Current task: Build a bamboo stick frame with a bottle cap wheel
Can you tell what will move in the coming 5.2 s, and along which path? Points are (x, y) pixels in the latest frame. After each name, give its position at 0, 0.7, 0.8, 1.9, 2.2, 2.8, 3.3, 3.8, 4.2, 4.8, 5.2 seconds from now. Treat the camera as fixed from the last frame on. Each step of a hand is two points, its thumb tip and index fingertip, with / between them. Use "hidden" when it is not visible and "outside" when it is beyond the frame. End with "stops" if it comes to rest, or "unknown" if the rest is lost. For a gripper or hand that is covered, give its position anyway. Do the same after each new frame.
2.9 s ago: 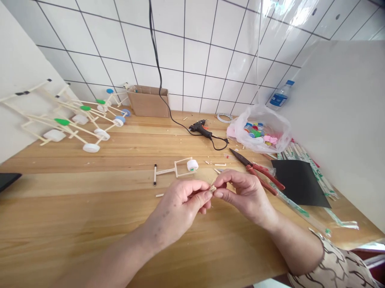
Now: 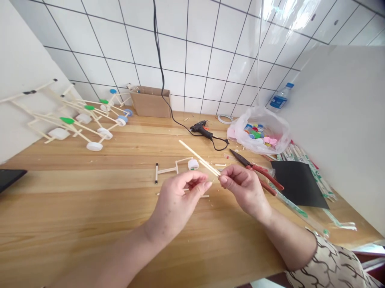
long bamboo stick: (200, 158) (206, 188) (209, 192) (214, 205) (214, 202) (215, 201) (209, 187) (211, 183) stops
short bamboo stick: (211, 169) hidden hidden hidden hidden hidden (206, 205) (207, 202) (207, 204) (206, 205) hidden
left hand: (209, 184)/(210, 185) (209, 193)/(211, 201) (209, 198)/(210, 209) (210, 207)/(211, 219) (213, 206)/(215, 212) (215, 204)/(218, 211) (211, 194)/(210, 202) (212, 187)/(214, 194) (214, 186)/(221, 191) (214, 186)/(218, 193) (213, 188)/(216, 198)
right hand: (219, 176)/(222, 182) (207, 201)/(209, 201) (206, 207)/(207, 210) (211, 211)/(203, 217) (211, 209)/(205, 214) (211, 209)/(212, 213) (202, 208)/(210, 214) (204, 202)/(212, 208) (203, 203)/(209, 209) (199, 206)/(208, 207) (197, 208)/(208, 210)

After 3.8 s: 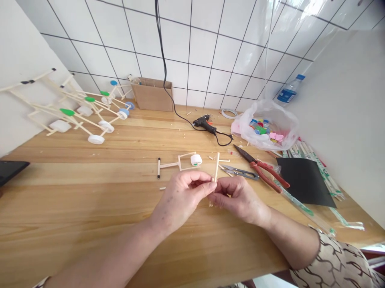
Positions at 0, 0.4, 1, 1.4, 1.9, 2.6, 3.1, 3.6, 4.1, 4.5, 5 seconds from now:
long bamboo stick: (215, 179) (215, 180) (216, 180) (217, 182) (215, 182) (217, 182) (216, 182) (213, 180) (205, 173) (201, 170) (194, 161)
left hand: (216, 183)/(218, 191) (219, 182)/(226, 188) (219, 182)/(222, 190) (218, 184)/(221, 194) (218, 183)/(219, 194) (217, 186)/(219, 201) (217, 187)/(218, 201) (213, 183)/(213, 197) (208, 176)/(207, 185) (206, 172)/(204, 182) (200, 162)/(197, 170)
right hand: (208, 198)/(216, 204) (207, 199)/(213, 205) (203, 203)/(212, 203) (201, 204)/(211, 206) (217, 183)/(215, 182) (216, 182)/(219, 188) (215, 181)/(219, 187) (218, 179)/(220, 183) (222, 165)/(229, 175) (251, 156)/(259, 168) (222, 182)/(221, 187)

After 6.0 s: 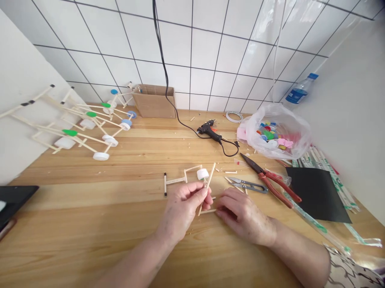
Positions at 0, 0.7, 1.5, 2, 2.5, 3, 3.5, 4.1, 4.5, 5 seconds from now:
red-handled pliers: (263, 174) (265, 175) (264, 167) (268, 161) (238, 186) (233, 198) (231, 202) (229, 203) stops
right hand: (219, 208)/(218, 214) (268, 183)/(276, 187) (270, 177)/(281, 186) (269, 178)/(261, 174) (253, 208)/(249, 208) (244, 222)/(245, 222) (240, 228)/(239, 227) (236, 226)/(240, 231) stops

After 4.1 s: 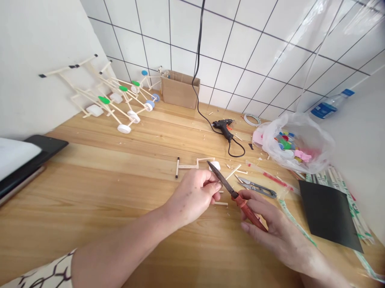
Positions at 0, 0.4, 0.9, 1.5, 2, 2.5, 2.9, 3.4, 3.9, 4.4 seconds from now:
right hand: (242, 222)/(245, 228) (243, 224)/(247, 227) (242, 223)/(247, 228) (241, 221)/(246, 228) (240, 220)/(236, 191) (243, 216)/(232, 198) (252, 222)/(235, 207) (253, 223)/(239, 214) (248, 223)/(232, 201) (251, 231)/(240, 218)

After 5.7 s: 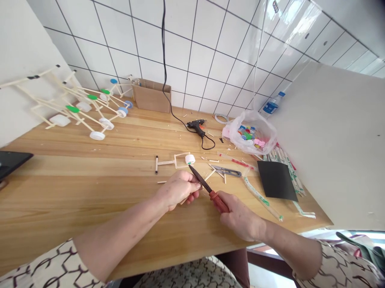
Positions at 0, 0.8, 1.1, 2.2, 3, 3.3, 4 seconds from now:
red-handled pliers: (212, 194) (223, 190) (224, 187) (217, 179) stops
metal thread snips: (227, 170) (227, 170) (227, 170) (226, 168) (214, 173) (211, 175) (210, 176)
long bamboo stick: (199, 186) (187, 180) (187, 179) (186, 174) (196, 170) (199, 173) (200, 176)
left hand: (204, 187)/(200, 189) (199, 171)/(195, 174) (199, 169)/(195, 171) (198, 165)/(194, 171) (200, 170)/(198, 175) (201, 175)/(202, 178) (203, 178)/(206, 181)
right hand: (225, 218)/(222, 210) (226, 202)/(227, 198) (225, 198)/(227, 191) (228, 170)/(227, 170) (213, 178)/(209, 177) (212, 182)/(206, 180) (210, 182)/(205, 182)

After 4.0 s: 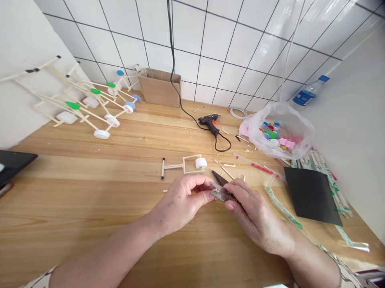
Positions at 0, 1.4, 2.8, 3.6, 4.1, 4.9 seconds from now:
metal thread snips: (227, 195) (248, 176) (254, 184) stops
long bamboo stick: (214, 190) (203, 190) (197, 191) hidden hidden (205, 206)
short bamboo stick: (203, 189) (203, 189) (203, 189) (199, 190) (216, 189) (218, 188)
left hand: (217, 193)/(221, 199) (213, 180)/(211, 181) (194, 192)/(195, 200) (188, 184)/(188, 192) (202, 180)/(204, 190) (217, 185)/(218, 187)
right hand: (227, 200)/(220, 199) (245, 177)/(245, 176) (224, 193)/(223, 200) (225, 192)/(223, 199) (225, 187)/(222, 179) (215, 192)/(212, 193)

